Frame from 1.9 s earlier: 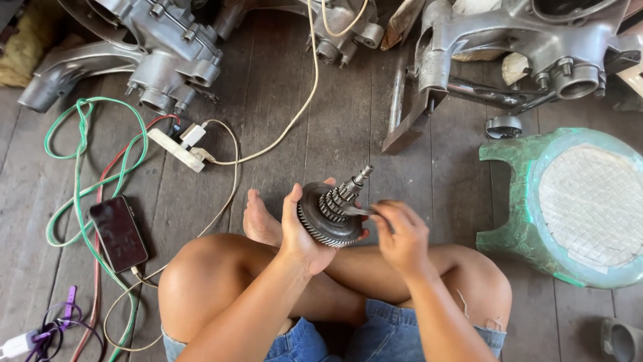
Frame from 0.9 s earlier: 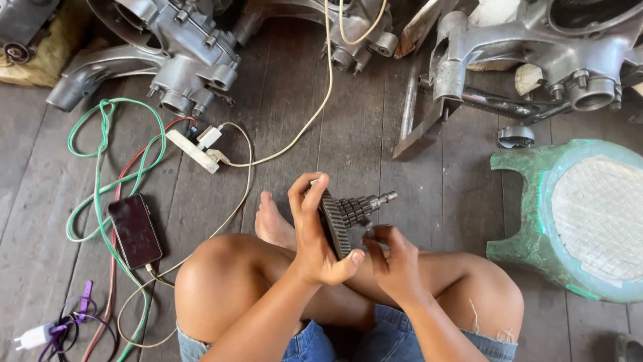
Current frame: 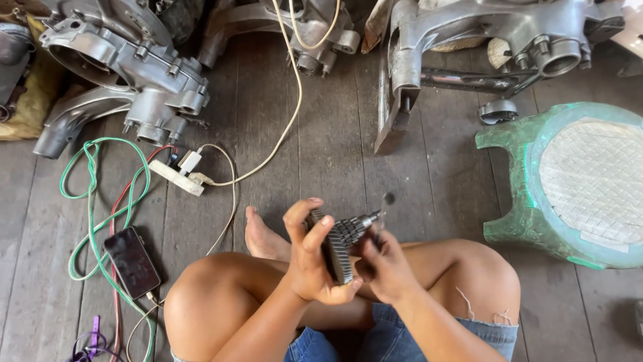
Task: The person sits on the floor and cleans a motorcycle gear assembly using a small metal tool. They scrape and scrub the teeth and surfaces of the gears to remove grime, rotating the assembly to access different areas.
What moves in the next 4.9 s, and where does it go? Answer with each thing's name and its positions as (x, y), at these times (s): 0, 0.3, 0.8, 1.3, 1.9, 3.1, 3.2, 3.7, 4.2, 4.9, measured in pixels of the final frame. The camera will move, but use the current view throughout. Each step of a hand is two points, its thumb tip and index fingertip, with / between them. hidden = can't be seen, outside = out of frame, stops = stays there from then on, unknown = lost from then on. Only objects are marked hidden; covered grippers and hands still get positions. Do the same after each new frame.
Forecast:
metal gear cluster with shaft: (341, 238) (344, 241) (308, 222) (301, 218) (298, 220) (316, 229) (319, 229) (323, 226) (317, 223) (310, 216)
small wire brush: (382, 219) (398, 228) (352, 218) (362, 201) (334, 237) (366, 207) (347, 223) (353, 220) (356, 211) (330, 226)
left hand: (360, 279)/(332, 218) (318, 260)/(302, 191) (282, 208)/(288, 191) (289, 221)/(276, 186) (306, 233)/(275, 184) (347, 251)/(314, 196) (347, 247)/(314, 194) (350, 240)/(315, 188) (325, 224)/(293, 182) (274, 197)/(296, 186)
right hand: (367, 240)/(360, 228) (361, 255)/(356, 222) (350, 235)/(350, 221) (361, 219)/(361, 211) (347, 237)/(343, 227) (367, 230)/(368, 218) (361, 236)/(357, 224) (362, 235)/(357, 225) (362, 226)/(358, 225) (340, 241)/(340, 237)

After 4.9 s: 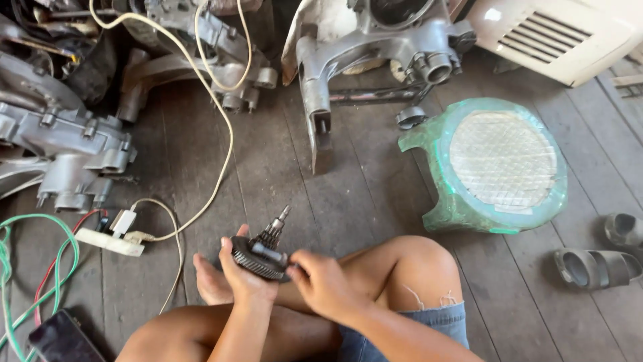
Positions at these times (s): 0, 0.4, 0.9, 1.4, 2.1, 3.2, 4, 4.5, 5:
metal gear cluster with shaft: (262, 253) (259, 252) (259, 249) (260, 250) (262, 246) (261, 247) (260, 245) (297, 255) (302, 256)
small wire brush: (279, 258) (282, 251) (283, 254) (287, 244) (285, 257) (294, 230) (300, 227) (309, 240) (329, 224)
left hand: (222, 243)/(244, 226) (226, 248)/(236, 225) (234, 245)/(236, 230) (234, 239)/(236, 229) (236, 236)/(236, 229) (235, 237)/(238, 231) (235, 237)/(237, 219) (292, 246)/(287, 214) (295, 246)/(292, 216)
right hand: (292, 271)/(292, 267) (291, 262)/(292, 257) (293, 262)/(294, 259) (295, 253)/(296, 250) (294, 260)/(297, 254) (297, 251)/(299, 250) (304, 241)/(305, 239) (306, 241)/(302, 234) (317, 230)/(318, 231)

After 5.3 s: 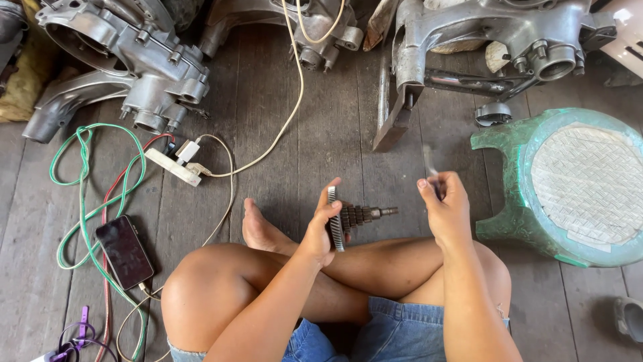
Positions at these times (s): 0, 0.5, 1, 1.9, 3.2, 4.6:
metal gear cluster with shaft: (345, 217) (312, 202) (317, 207) (316, 210) (315, 206) (316, 191)
small wire brush: (434, 176) (368, 199) (363, 208) (394, 193) (351, 207) hidden
left hand: (339, 202)/(338, 177) (290, 193)/(291, 169) (282, 199)/(304, 170) (287, 201)/(304, 169) (293, 195)/(298, 180) (284, 178)/(306, 169)
right hand: (423, 181)/(427, 183) (371, 211)/(366, 209) (370, 209)/(363, 208) (399, 201)/(387, 206) (357, 215)/(356, 222) (364, 195)/(364, 197)

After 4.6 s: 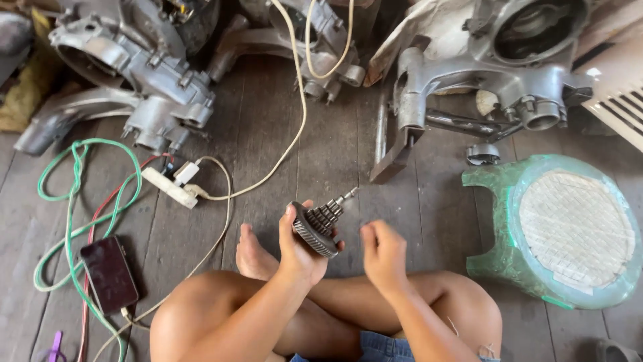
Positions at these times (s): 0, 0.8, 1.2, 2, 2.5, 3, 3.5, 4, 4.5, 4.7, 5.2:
metal gear cluster with shaft: (318, 225) (317, 219) (312, 220) (317, 220) (317, 219) (317, 216) (317, 218) (325, 228) (331, 221) (352, 235) (389, 253)
small wire brush: hidden (359, 226) (339, 247) (349, 241) (350, 239) (357, 228) (343, 247) (369, 230) (366, 241) (386, 231) (451, 224)
left hand: (288, 210)/(308, 202) (289, 205)/(308, 190) (284, 206)/(297, 188) (275, 205)/(316, 183) (276, 202)/(315, 187) (309, 222)/(299, 178) (327, 233)/(295, 175) (349, 259)/(309, 190) (358, 247)/(308, 178) (357, 263)/(348, 191) (360, 285)/(370, 220)
right hand: (363, 232)/(364, 234) (362, 235)/(362, 239) (345, 245)/(351, 249) (355, 240)/(356, 239) (357, 236)/(356, 240) (358, 236)/(362, 239) (348, 253)/(347, 254) (367, 249)/(359, 250) (368, 239)/(360, 250) (365, 239)/(361, 239) (413, 241)/(409, 239)

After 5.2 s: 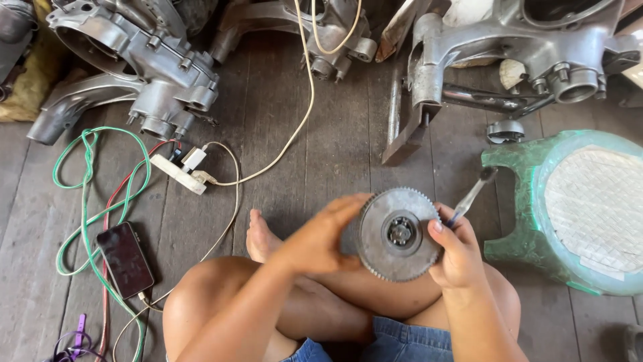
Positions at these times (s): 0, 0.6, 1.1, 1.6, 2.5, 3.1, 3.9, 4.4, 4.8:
metal gear cluster with shaft: (399, 234) (383, 263) (387, 271) (390, 275) (368, 297) (365, 285) (359, 280) (361, 280) (364, 290)
small wire brush: (466, 202) (449, 269) (439, 275) (436, 257) (398, 321) (394, 290) (405, 318) (412, 296) (389, 298)
left hand: (369, 268)/(378, 201) (376, 268)/(372, 250) (382, 291)/(376, 261) (384, 286)/(375, 264) (370, 288)/(361, 280) (370, 290)/(358, 269) (369, 296)/(362, 266) (370, 299)/(361, 268) (371, 307)/(364, 276)
right hand: (425, 221)/(420, 219) (458, 285)/(457, 265) (444, 290)/(438, 271) (443, 286)/(437, 269) (434, 327)/(426, 313) (419, 310)/(415, 295) (435, 334)/(429, 318) (436, 319)/(429, 301) (407, 312)/(401, 294)

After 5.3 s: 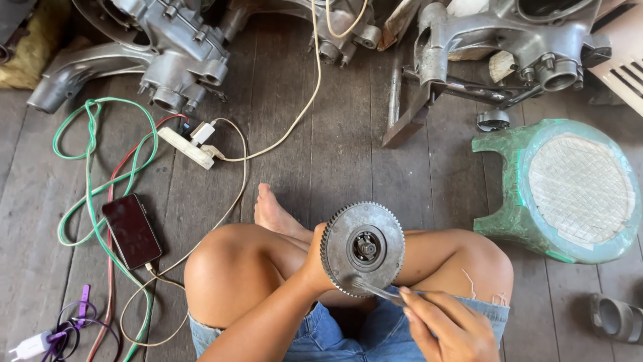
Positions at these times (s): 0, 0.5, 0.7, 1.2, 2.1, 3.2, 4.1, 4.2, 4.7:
metal gear cluster with shaft: (363, 249) (365, 249) (362, 245) (368, 248) (368, 249) (373, 246) (386, 245) (383, 243) (380, 243)
small wire brush: (386, 295) (428, 256) (409, 288) (407, 227) (410, 228) (407, 271) (419, 218) (408, 212) (389, 215)
left hand: (375, 267)/(370, 243) (376, 265)/(370, 242) (376, 263)/(369, 240) (377, 261)/(369, 238) (377, 259)/(368, 237) (380, 256)/(369, 236) (381, 264)/(380, 248) (383, 255)/(373, 256) (385, 243)/(373, 251)
right hand: (413, 307)/(408, 291) (444, 279)/(443, 266) (428, 302)/(426, 287) (419, 247)/(417, 232) (429, 245)/(424, 235) (417, 285)/(416, 264) (407, 237)/(399, 230) (400, 230)/(392, 232) (386, 239)/(387, 248)

